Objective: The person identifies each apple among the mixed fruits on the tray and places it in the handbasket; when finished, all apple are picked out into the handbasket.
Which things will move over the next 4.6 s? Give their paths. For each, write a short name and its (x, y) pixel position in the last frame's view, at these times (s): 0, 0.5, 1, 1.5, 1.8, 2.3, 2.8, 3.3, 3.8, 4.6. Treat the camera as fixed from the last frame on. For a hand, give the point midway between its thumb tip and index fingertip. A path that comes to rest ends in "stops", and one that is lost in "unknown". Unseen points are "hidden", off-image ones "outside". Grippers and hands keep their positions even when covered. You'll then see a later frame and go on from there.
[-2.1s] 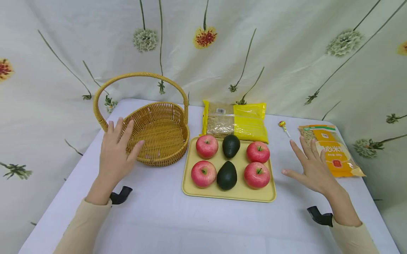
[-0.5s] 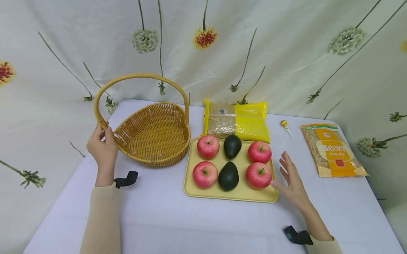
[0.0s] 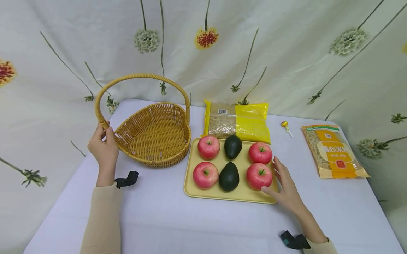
red apple: (259, 176) (259, 176) (259, 176) (258, 176) (258, 176) (258, 176) (257, 161) (226, 138) (184, 124) (154, 120)
right hand: (259, 171) (255, 173) (252, 175) (250, 175) (250, 175) (249, 175) (249, 160) (217, 137) (175, 123) (147, 118)

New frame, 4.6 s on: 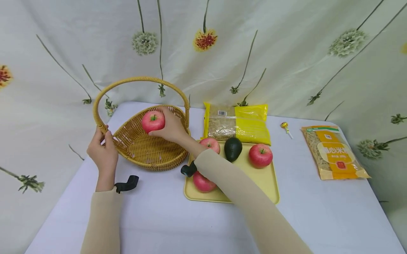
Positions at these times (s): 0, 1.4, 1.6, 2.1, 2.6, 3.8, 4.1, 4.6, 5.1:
red apple: (153, 122) (150, 132) stops
right hand: (146, 121) (148, 133) (148, 132) (149, 129) (145, 125) (229, 148) (253, 146) (271, 143) (268, 143)

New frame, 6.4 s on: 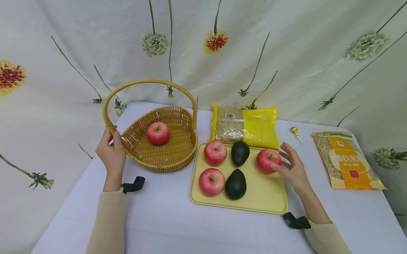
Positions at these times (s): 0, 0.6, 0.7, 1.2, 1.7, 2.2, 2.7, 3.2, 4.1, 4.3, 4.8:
red apple: (269, 161) (269, 161) (269, 161) (269, 161) (269, 160) (269, 160) (269, 160) (269, 161) (272, 157) (269, 154) (245, 143)
right hand: (269, 152) (266, 154) (265, 155) (263, 157) (262, 157) (262, 157) (261, 158) (261, 158) (265, 154) (262, 151) (239, 141)

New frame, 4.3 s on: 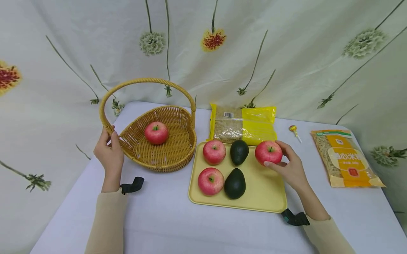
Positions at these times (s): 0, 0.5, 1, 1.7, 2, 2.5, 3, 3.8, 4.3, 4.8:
red apple: (268, 153) (244, 143) (196, 137) (170, 132) (170, 131) (169, 127) stops
right hand: (261, 151) (238, 141) (189, 135) (163, 130) (162, 129) (163, 124) (165, 125) (165, 122) (165, 118) (191, 130)

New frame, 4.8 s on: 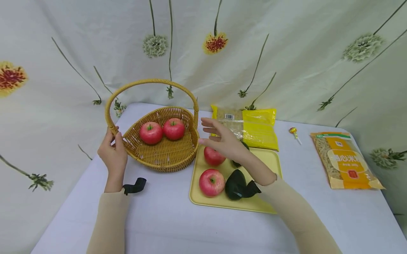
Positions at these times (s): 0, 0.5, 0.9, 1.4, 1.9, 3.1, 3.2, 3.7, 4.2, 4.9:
red apple: (212, 183) (212, 183) (212, 183) (212, 183) (212, 183) (212, 183) (212, 183) (211, 181) (215, 166) (192, 131)
right hand: (193, 130) (221, 151) (221, 157) (212, 167) (206, 174) (202, 182) (202, 182) (201, 180) (206, 165) (182, 128)

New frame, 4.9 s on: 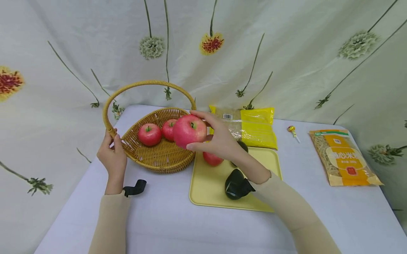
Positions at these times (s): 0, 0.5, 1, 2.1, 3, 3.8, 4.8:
red apple: (189, 131) (166, 133) (154, 145) (148, 151) stops
right hand: (180, 129) (156, 129) (144, 142) (139, 149) (138, 146) (170, 152) (208, 140)

